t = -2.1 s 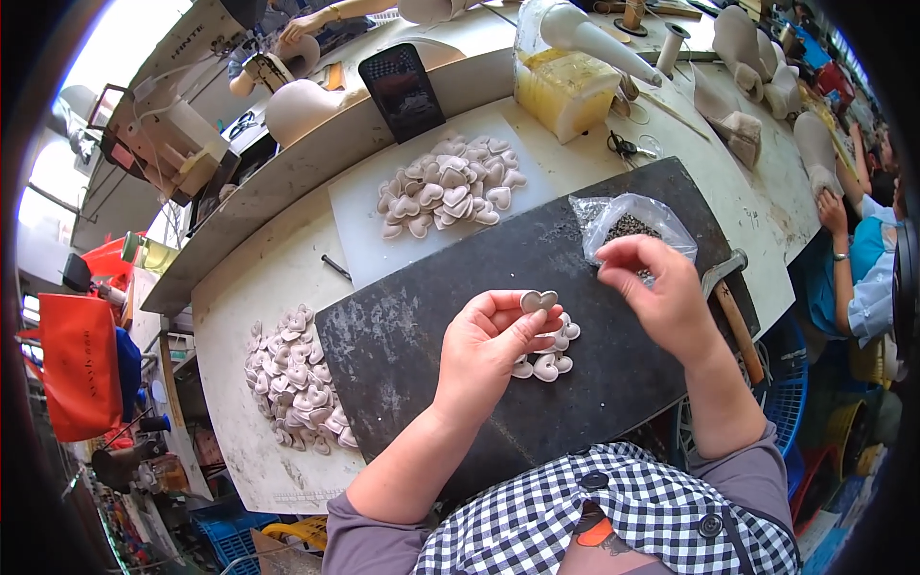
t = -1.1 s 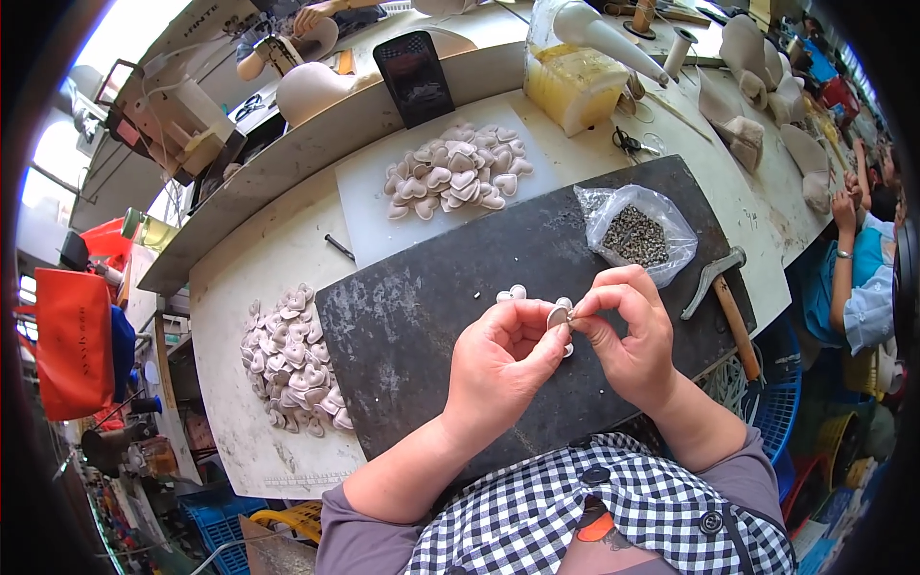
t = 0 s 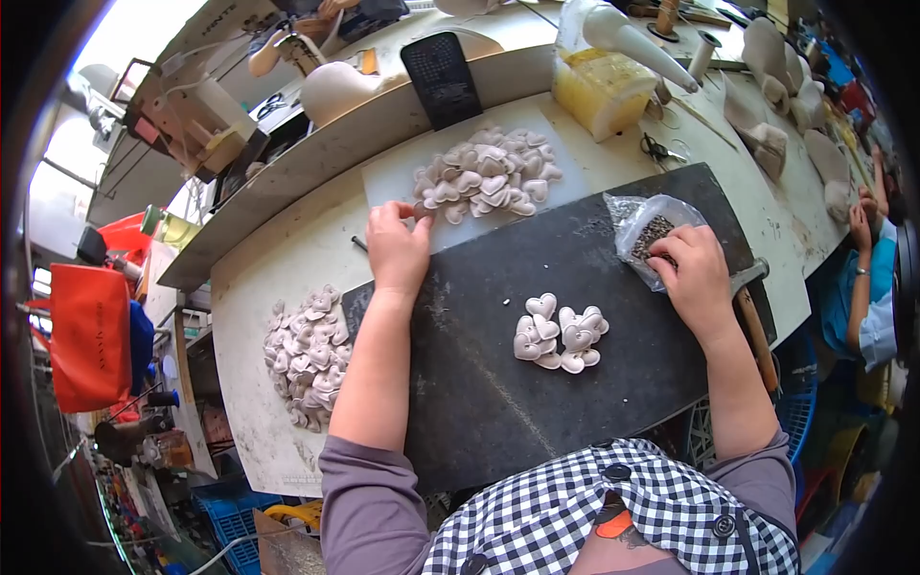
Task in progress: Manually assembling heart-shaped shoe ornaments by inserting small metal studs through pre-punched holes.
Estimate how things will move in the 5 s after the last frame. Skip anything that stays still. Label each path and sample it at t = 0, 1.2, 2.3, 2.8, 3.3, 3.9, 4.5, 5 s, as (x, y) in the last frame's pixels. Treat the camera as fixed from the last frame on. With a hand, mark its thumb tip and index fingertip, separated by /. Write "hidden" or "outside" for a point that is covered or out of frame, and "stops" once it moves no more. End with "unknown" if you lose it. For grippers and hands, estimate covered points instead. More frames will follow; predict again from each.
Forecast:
pale pink heart ornament: (421, 211) (586, 307) (599, 320) (596, 323) (591, 340) hidden hidden hidden
pale pink heart ornament: hidden hidden hidden hidden hidden hidden (505, 253) (578, 313)
left hand: (424, 216)/(407, 217) (581, 317)/(579, 303) (599, 334)/(595, 314) (599, 340)/(594, 323) (593, 352)/(586, 343) (448, 217)/(450, 199) (502, 258)/(503, 254) (573, 327)/(572, 310)
right hand: (656, 258)/(662, 254) (654, 245)/(654, 238) (613, 326)/(622, 314) (616, 328)/(621, 318) (603, 344)/(611, 336) (646, 266)/(649, 259) (649, 255)/(653, 247) (603, 325)/(604, 312)

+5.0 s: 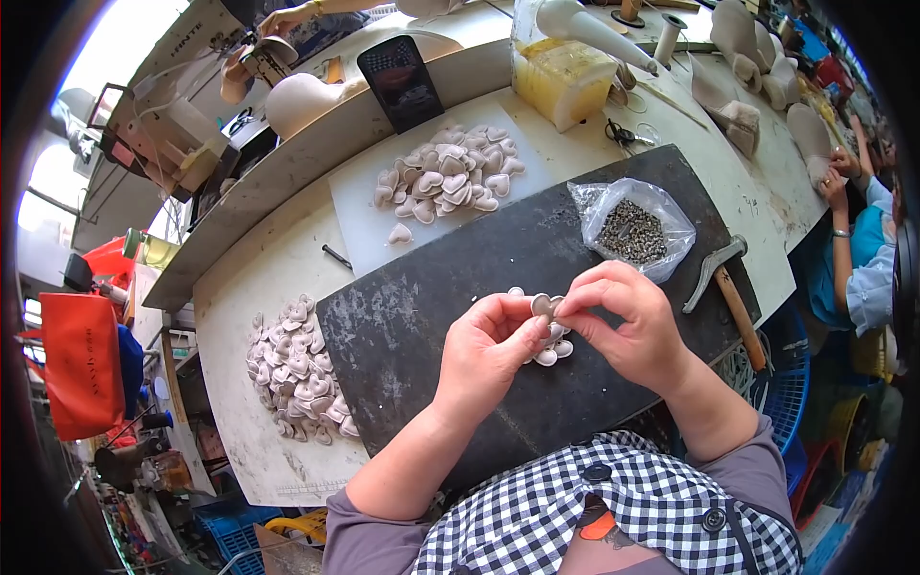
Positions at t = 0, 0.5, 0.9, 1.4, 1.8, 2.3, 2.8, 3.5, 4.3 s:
pale pink heart ornament: (545, 305) (545, 320) (546, 344) hidden hidden hidden hidden hidden hidden
pale pink heart ornament: (400, 233) (400, 233) (400, 233) (406, 242) (412, 249) (548, 302) (547, 323) (535, 331) (529, 326)
left hand: (541, 319)/(540, 302) (547, 333)/(543, 317) (552, 354)/(545, 346) (399, 240)/(406, 219) (415, 255)/(412, 243) (548, 317)/(549, 300) (548, 340)/(550, 324) (539, 338)/(539, 328) (531, 341)/(534, 327)
right hand: (571, 315)/(571, 302) (566, 319)/(567, 312) (559, 349)/(567, 329) (610, 257)/(612, 250) (622, 242)/(625, 238) (573, 313)/(583, 304) (569, 333)/(574, 320) (560, 343)/(562, 331) (564, 363)/(550, 332)

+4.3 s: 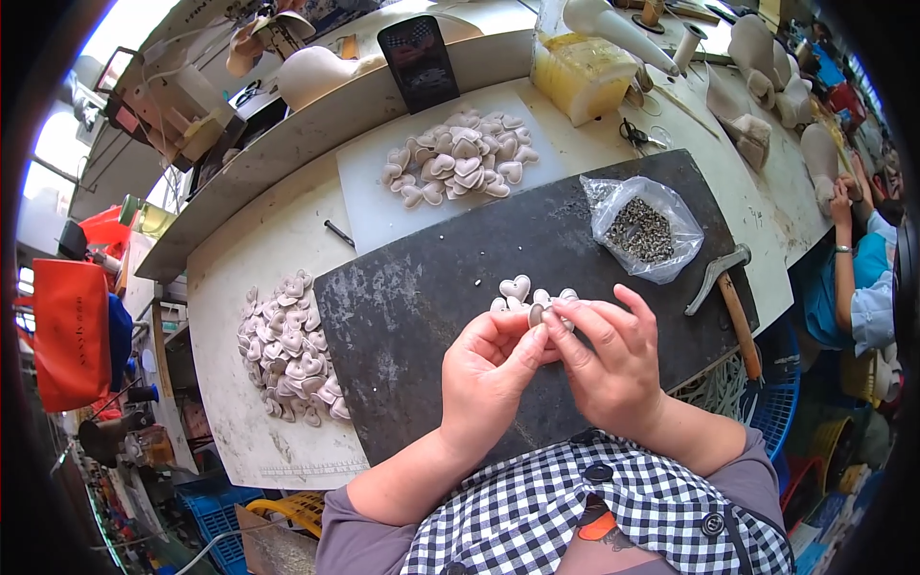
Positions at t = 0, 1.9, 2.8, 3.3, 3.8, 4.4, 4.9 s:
pale pink heart ornament: (536, 315) (556, 311) (565, 321) (598, 344) (582, 304) (576, 329) hidden
left hand: (536, 330)/(539, 316) (558, 322)/(559, 301) (565, 341)/(561, 321) (585, 361)/(585, 341) (575, 320)/(572, 304) (577, 341)/(575, 326) (526, 297)/(517, 278)
right hand: (567, 355)/(555, 322) (570, 316)/(575, 301) (622, 385)/(614, 379) (626, 244)/(630, 239) (614, 291)/(623, 280) (592, 327)/(596, 320) (575, 323)/(576, 309)

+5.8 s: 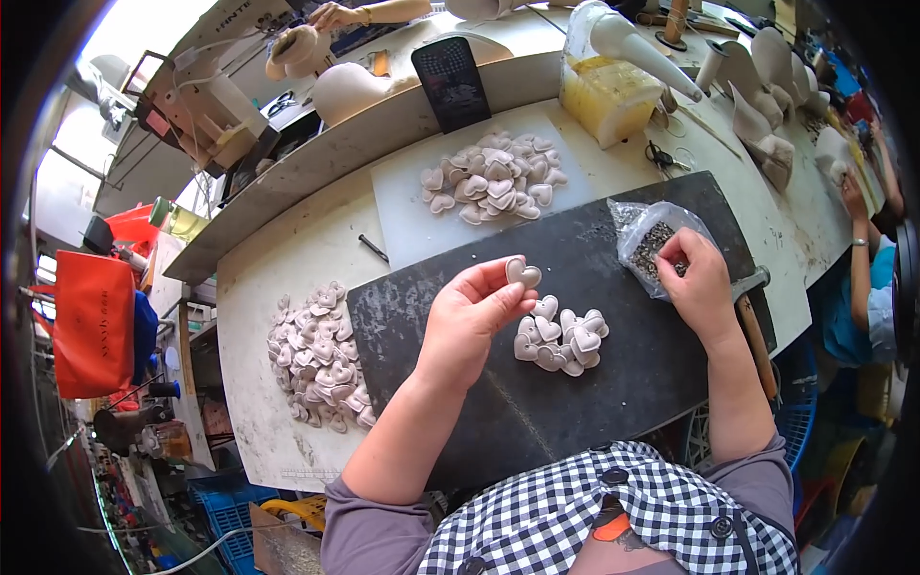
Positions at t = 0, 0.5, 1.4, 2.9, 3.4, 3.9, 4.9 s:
pale pink heart ornament: (523, 275) (574, 313) (575, 318) (569, 297) (581, 322) (581, 326) (583, 336)
left hand: (516, 283)/(519, 260) (569, 326)/(570, 311) (573, 321)/(578, 314) (565, 308)/(568, 289) (571, 324)/(570, 308) (585, 344)/(579, 322) (583, 351)/(578, 332)
right hand: (663, 260)/(673, 257) (650, 262)/(657, 260) (604, 357)/(587, 327) (602, 311)/(609, 303) (610, 332)/(614, 325) (599, 335)/(604, 326) (598, 344)/(607, 334)

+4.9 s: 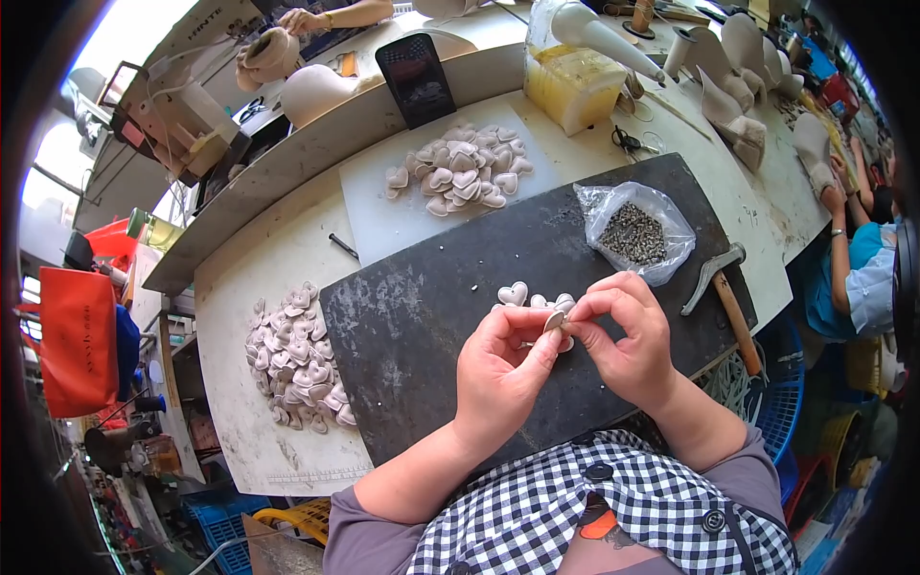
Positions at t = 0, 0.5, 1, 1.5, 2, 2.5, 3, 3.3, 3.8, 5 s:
pale pink heart ornament: (555, 319) (553, 358) (538, 360) (466, 329) hidden hidden hidden hidden hidden hidden
pale pink heart ornament: hidden hidden hidden hidden hidden hidden (504, 278) (543, 302) (546, 318) (527, 340)
left hand: (555, 334)/(549, 316) (550, 371)/(544, 357) (540, 374)/(540, 360) (475, 338)/(470, 332) (515, 337)/(509, 297) (425, 204)/(421, 189) (490, 282)/(492, 272) (540, 316)/(542, 300) (548, 331)/(547, 313) (528, 348)/(527, 338)
right hand: (571, 326)/(578, 315) (562, 363)/(571, 346) (555, 362)/(567, 344) (542, 335)/(538, 298) (550, 348)/(549, 307) (619, 248)/(623, 241) (603, 267)/(608, 259) (557, 311)/(564, 301) (560, 315)/(564, 307) (545, 347)/(547, 328)

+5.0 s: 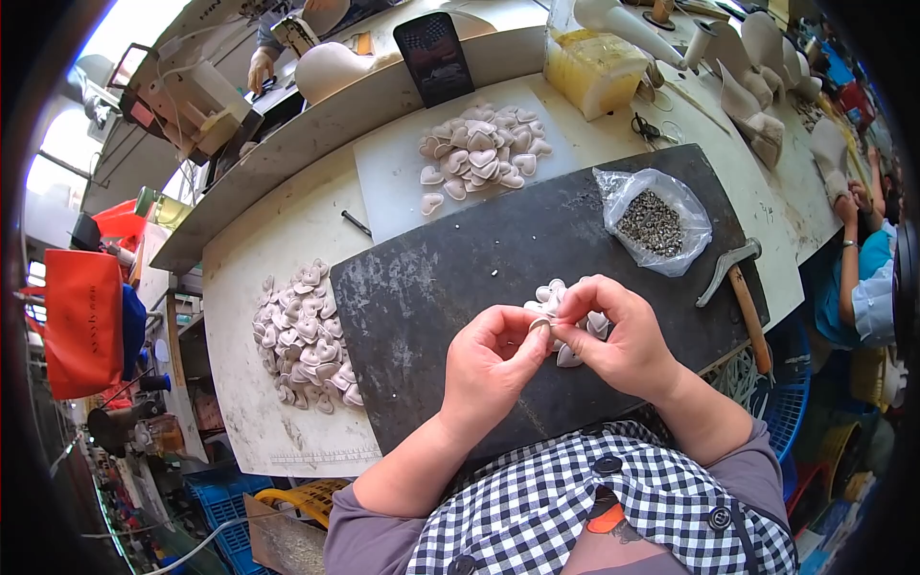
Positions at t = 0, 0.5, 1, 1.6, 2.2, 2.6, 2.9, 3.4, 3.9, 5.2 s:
pale pink heart ornament: (542, 322) (510, 318) (510, 318) (510, 318) (510, 318) (510, 318) (510, 318) (510, 318) (510, 318) hidden
pale pink heart ornament: (431, 203) (431, 203) (442, 206) (555, 288) (557, 302) (567, 310) (559, 333) hidden hidden hidden
pale pink heart ornament: (430, 175) (430, 175) (430, 175) (430, 175) (430, 175) (430, 175) (430, 175) (430, 175) hidden (562, 299)
left hand: (543, 330)/(541, 320) (468, 264)/(462, 244) (434, 212)/(439, 200) (550, 304)/(550, 281) (558, 314)/(555, 295) (566, 325)/(562, 307) (563, 338)/(557, 328) (487, 247)/(484, 237) (441, 186)/(429, 170) (566, 312)/(565, 300)
right hand: (560, 329)/(563, 311) (641, 229)/(645, 220) (650, 219)/(653, 216) (622, 262)/(620, 252) (572, 305)/(580, 294) (582, 314)/(587, 304) (577, 335)/(580, 324) (581, 339)/(582, 320) (633, 234)/(638, 227) (580, 301)/(586, 289)

